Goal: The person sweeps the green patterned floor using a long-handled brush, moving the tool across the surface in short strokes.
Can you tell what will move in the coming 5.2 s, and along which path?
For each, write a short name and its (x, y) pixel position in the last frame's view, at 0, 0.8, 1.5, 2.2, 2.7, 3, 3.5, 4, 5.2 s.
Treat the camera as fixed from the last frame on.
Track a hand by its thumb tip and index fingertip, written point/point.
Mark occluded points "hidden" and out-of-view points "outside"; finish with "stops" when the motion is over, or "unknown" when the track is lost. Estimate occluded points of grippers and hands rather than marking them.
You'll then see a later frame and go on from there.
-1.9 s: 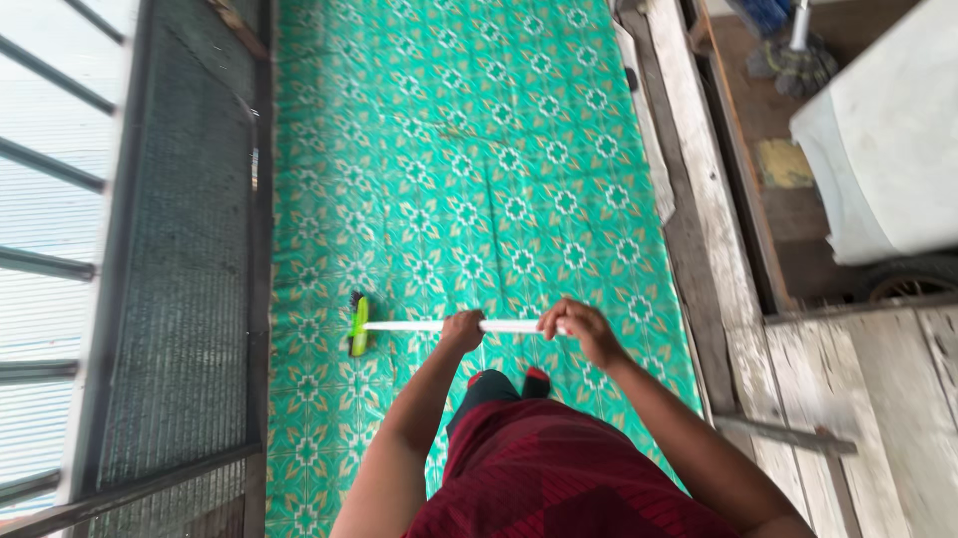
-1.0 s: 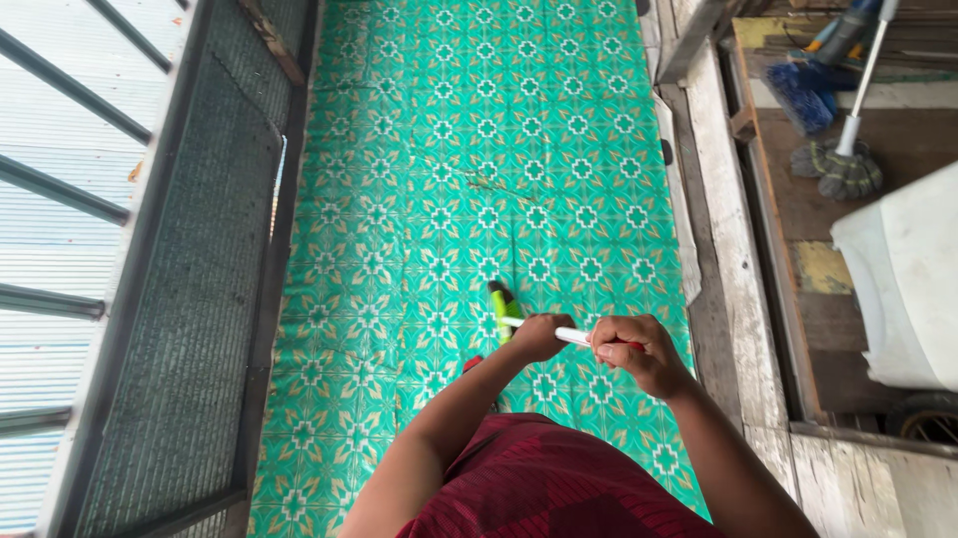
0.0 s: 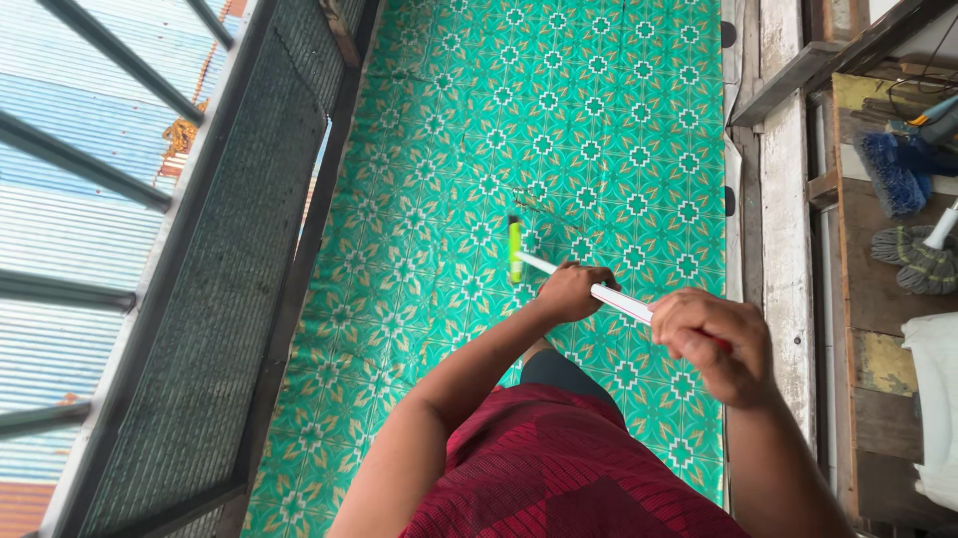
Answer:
green brush with long white handle: (551, 269) (425, 271) (662, 205) (480, 203) (650, 192) (606, 229) (531, 216) (552, 185) (459, 73)
left hand: (609, 295)/(612, 288) (471, 281)/(470, 278) (682, 264)/(689, 258) (518, 233)/(516, 226) (686, 250)/(693, 239) (644, 272)/(643, 265) (580, 244)/(577, 237) (606, 235)/(608, 230) (512, 142)/(514, 139)
right hand: (686, 333)/(677, 344) (533, 257)/(520, 264) (732, 218)/(727, 236) (592, 202)/(587, 218) (842, 227)/(822, 258) (721, 224)/(719, 252) (655, 182)/(656, 214) (625, 162)/(626, 189) (476, 14)/(482, 38)

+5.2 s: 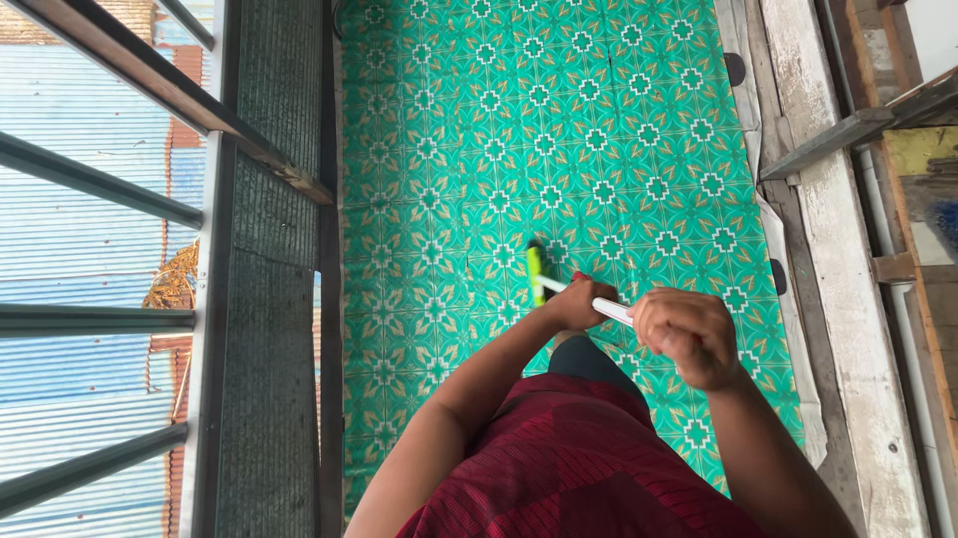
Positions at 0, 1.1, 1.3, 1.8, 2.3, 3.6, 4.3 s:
green brush with long white handle: (563, 288) (676, 55) (676, 49) (529, 76) outside outside outside
left hand: (618, 316)/(616, 308) (706, 122)/(710, 115) (696, 114)/(701, 103) (576, 110)/(568, 109) outside outside outside
right hand: (658, 331)/(660, 345) (800, 0)/(797, 16) (739, 17)/(747, 30) (662, 23)/(654, 36) outside outside outside

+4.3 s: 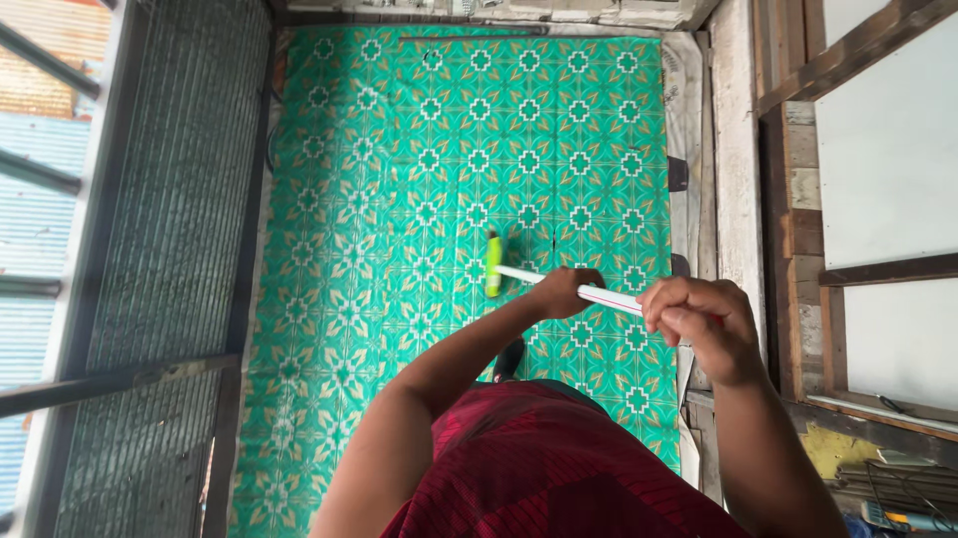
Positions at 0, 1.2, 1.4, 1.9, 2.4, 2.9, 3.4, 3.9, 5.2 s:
green brush with long white handle: (537, 279) (443, 181) (503, 117) (422, 99) (363, 111) (499, 39) (385, 116) (550, 10) (474, 27)
left hand: (597, 300)/(602, 290) (500, 212)/(507, 204) (550, 174)/(558, 161) (483, 141)/(485, 134) (426, 134)/(427, 127) (563, 85)/(567, 77) (444, 153)/(442, 146) (605, 85)/(604, 83) (542, 79)/(548, 70)
right hand: (678, 312)/(659, 319) (546, 178)/(532, 187) (505, 112)/(507, 118) (498, 69)/(493, 76) (478, 16)/(465, 27) outside (514, 78)/(501, 86) outside outside

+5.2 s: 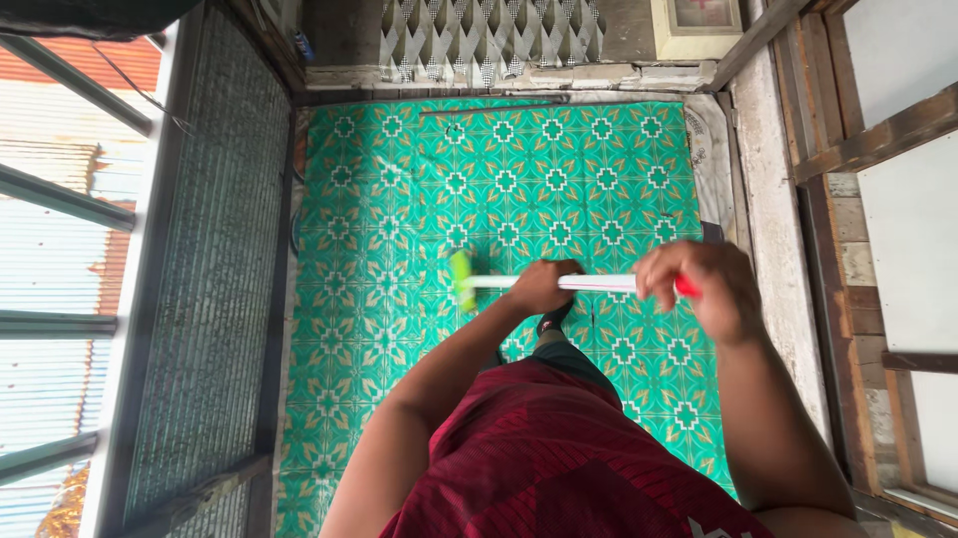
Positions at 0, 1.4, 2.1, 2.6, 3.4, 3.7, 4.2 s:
green brush with long white handle: (512, 281) (533, 258) (405, 315) (531, 266) (391, 341) (496, 288) (488, 277)
left hand: (577, 288)/(581, 276) (580, 284)/(591, 275) (461, 315)/(462, 307) (582, 293)/(592, 278) (459, 324)/(454, 319) (570, 286)/(569, 273) (547, 283)/(546, 275)
right hand: (700, 261)/(661, 286) (629, 303)/(628, 314) (536, 284)/(525, 295) (593, 301)/(598, 304) (524, 282)/(512, 288) (676, 229)/(657, 232) (598, 257)/(586, 267)

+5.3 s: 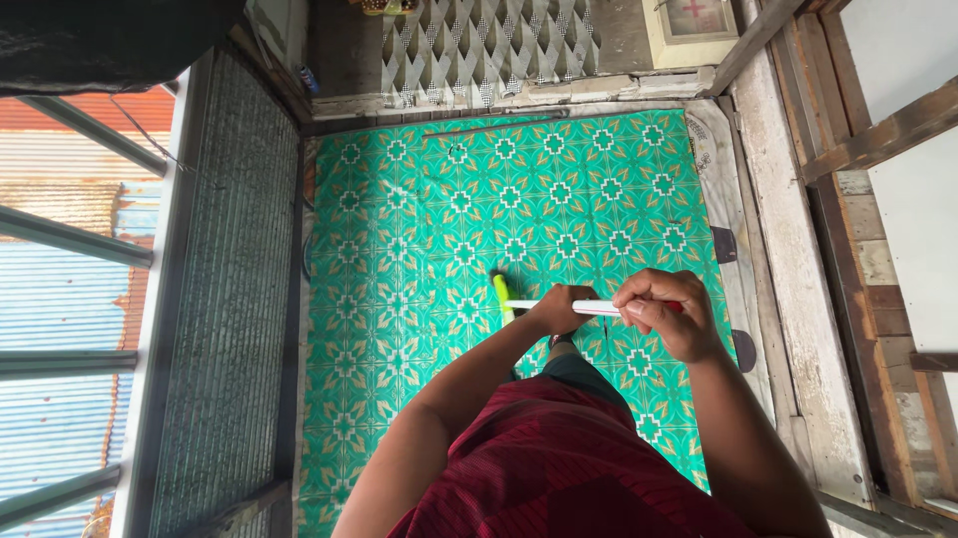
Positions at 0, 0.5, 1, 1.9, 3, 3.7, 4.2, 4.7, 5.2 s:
green brush with long white handle: (534, 305) (458, 323) (510, 315) (444, 345) (555, 287) (435, 325) (449, 293) (505, 146) outside
left hand: (597, 320)/(600, 306) (516, 316)/(516, 307) (576, 316)/(578, 301) (501, 332)/(498, 323) (608, 306)/(613, 294) (492, 315)/(489, 305) (513, 296)/(498, 292) (556, 184)/(554, 182) (536, 47)/(532, 56)
right hand: (633, 301)/(620, 303) (574, 297)/(558, 300) (671, 296)/(652, 300) (547, 300)/(534, 308) (654, 303)/(641, 302) (545, 260)/(530, 268) (571, 228)/(558, 237) (630, 78)/(622, 78) outside

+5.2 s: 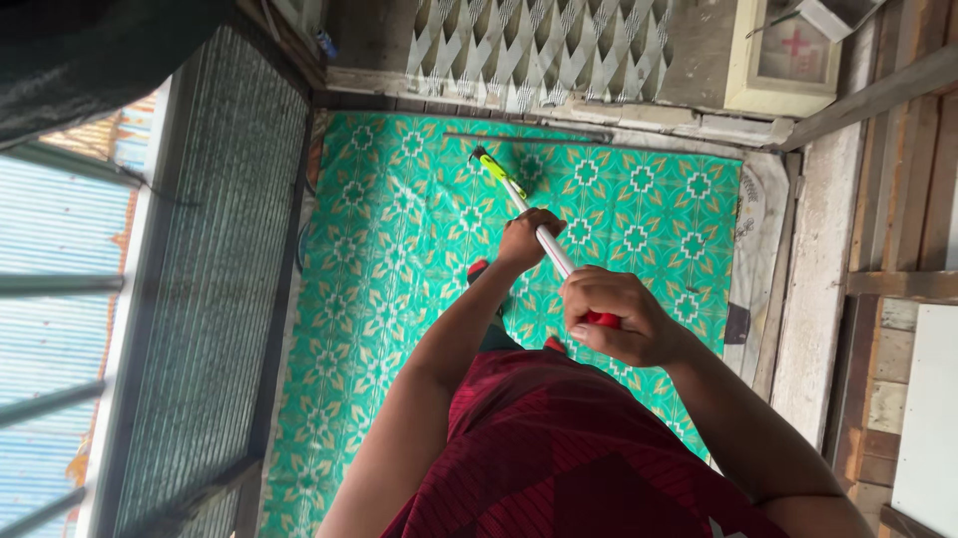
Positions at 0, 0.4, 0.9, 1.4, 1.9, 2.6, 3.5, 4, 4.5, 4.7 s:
green brush with long white handle: (524, 208) (467, 174) (480, 105) (457, 179) (435, 276) (566, 382) (383, 400) (509, 504) (411, 485) (370, 476)
left hand: (563, 226)/(557, 228) (517, 187)/(510, 186) (543, 139)/(532, 145) (510, 191)/(504, 188) (491, 274)/(485, 270) (619, 406)/(616, 387) (441, 388)/(444, 377) (570, 502)/(577, 494) (489, 473)/(488, 455) (448, 459)/(443, 442)
right hand: (580, 332)/(582, 327) (589, 137)/(577, 151) (617, 109)/(623, 122) (590, 132)/(584, 151) (585, 237)/(583, 252) (698, 509)/(685, 517) (520, 449)/(504, 457) outside outside (510, 533)/(491, 536)

